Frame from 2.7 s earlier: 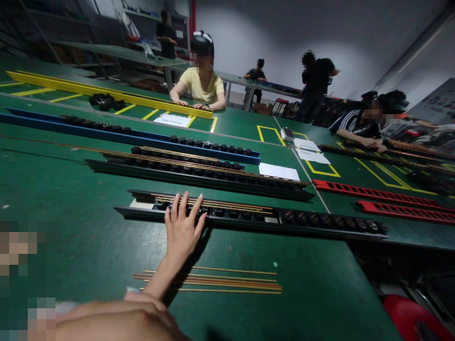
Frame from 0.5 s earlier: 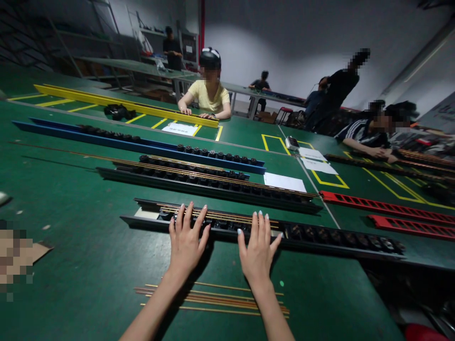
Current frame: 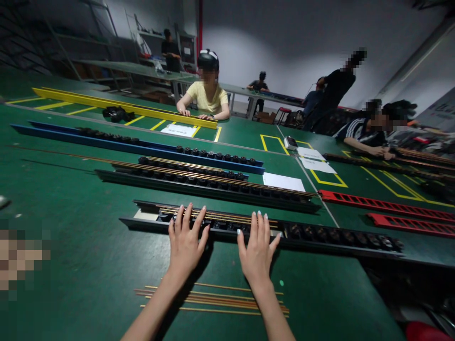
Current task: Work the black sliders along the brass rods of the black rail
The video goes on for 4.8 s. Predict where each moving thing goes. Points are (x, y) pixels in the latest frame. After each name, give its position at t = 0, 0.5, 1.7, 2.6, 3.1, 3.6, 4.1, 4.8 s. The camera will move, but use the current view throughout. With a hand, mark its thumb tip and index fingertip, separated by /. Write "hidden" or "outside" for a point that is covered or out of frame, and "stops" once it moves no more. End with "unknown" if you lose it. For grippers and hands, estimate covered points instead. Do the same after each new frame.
left hand: (205, 226)/(205, 209) (205, 227)/(205, 209) (201, 223)/(190, 203) (195, 221)/(184, 202) unknown

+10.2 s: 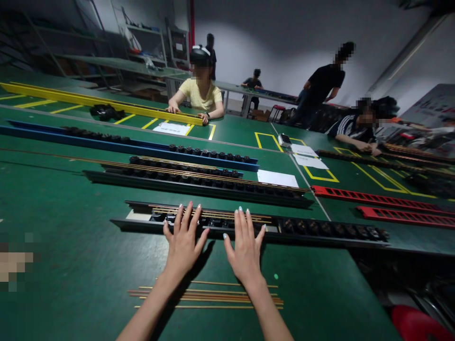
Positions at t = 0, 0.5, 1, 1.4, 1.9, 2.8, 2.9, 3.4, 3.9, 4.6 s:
left hand: (205, 227)/(201, 206) (207, 228)/(204, 207) (210, 230)/(207, 208) stops

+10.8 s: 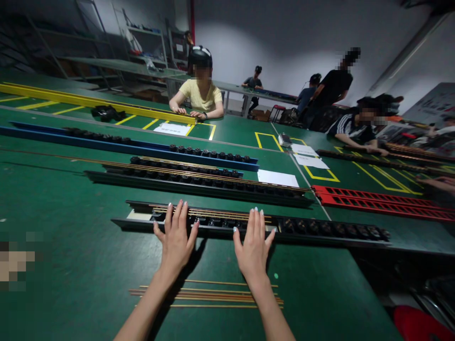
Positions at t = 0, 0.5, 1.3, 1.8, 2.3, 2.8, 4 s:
left hand: (195, 222)/(187, 203) (200, 225)/(194, 205) (209, 230)/(205, 209) (209, 231)/(205, 209) unknown

